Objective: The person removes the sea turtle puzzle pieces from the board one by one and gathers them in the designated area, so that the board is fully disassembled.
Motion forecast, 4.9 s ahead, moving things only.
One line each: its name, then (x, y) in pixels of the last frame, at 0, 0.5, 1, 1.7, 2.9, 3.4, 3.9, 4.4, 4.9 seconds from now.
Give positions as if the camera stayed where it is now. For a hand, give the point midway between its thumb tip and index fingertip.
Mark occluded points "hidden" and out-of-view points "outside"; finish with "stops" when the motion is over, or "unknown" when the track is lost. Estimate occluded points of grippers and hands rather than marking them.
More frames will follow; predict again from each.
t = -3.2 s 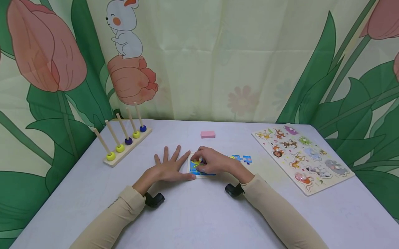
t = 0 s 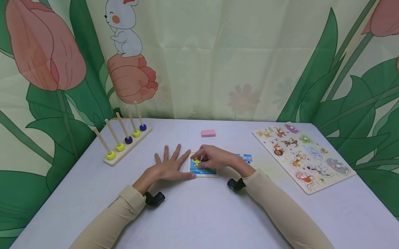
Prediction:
yellow and blue puzzle piece: (196, 163) (196, 163) (196, 162) (199, 161) (226, 165) stops
right hand: (196, 164) (197, 164) (197, 164) (200, 163) (228, 168) stops

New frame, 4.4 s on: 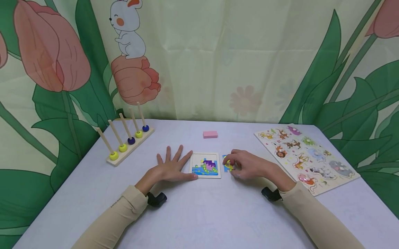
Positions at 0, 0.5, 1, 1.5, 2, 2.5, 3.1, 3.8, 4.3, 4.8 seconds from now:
right hand: (230, 170) (230, 170) (220, 167) (212, 164) (208, 164) stops

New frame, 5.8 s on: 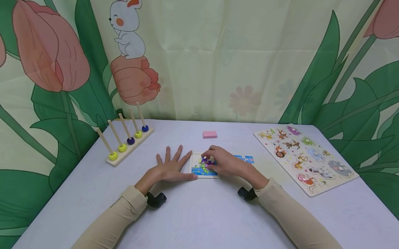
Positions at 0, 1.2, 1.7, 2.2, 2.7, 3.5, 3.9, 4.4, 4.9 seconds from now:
purple and yellow-green puzzle piece: (205, 162) (209, 163) (218, 164) (229, 166) (238, 167) (239, 168) (239, 168) (239, 168) hidden
right hand: (205, 164) (210, 165) (220, 166) (232, 168) (241, 170) (243, 170) (241, 169) (232, 168) (224, 167)

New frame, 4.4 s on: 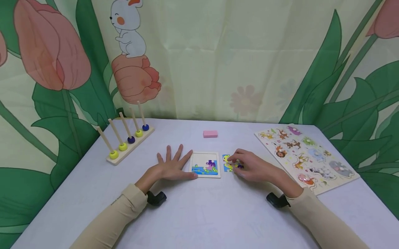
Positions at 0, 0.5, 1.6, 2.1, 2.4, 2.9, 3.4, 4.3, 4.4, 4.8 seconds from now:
right hand: (233, 167) (224, 166) (212, 167) stops

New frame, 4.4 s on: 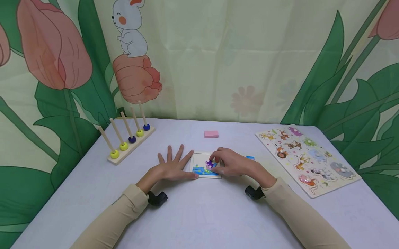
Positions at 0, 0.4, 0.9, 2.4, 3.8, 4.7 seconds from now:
purple, pink and blue puzzle piece: (212, 165) (213, 165) (217, 164) (249, 168) stops
right hand: (213, 167) (214, 167) (219, 167) (252, 170) (255, 171) (237, 167)

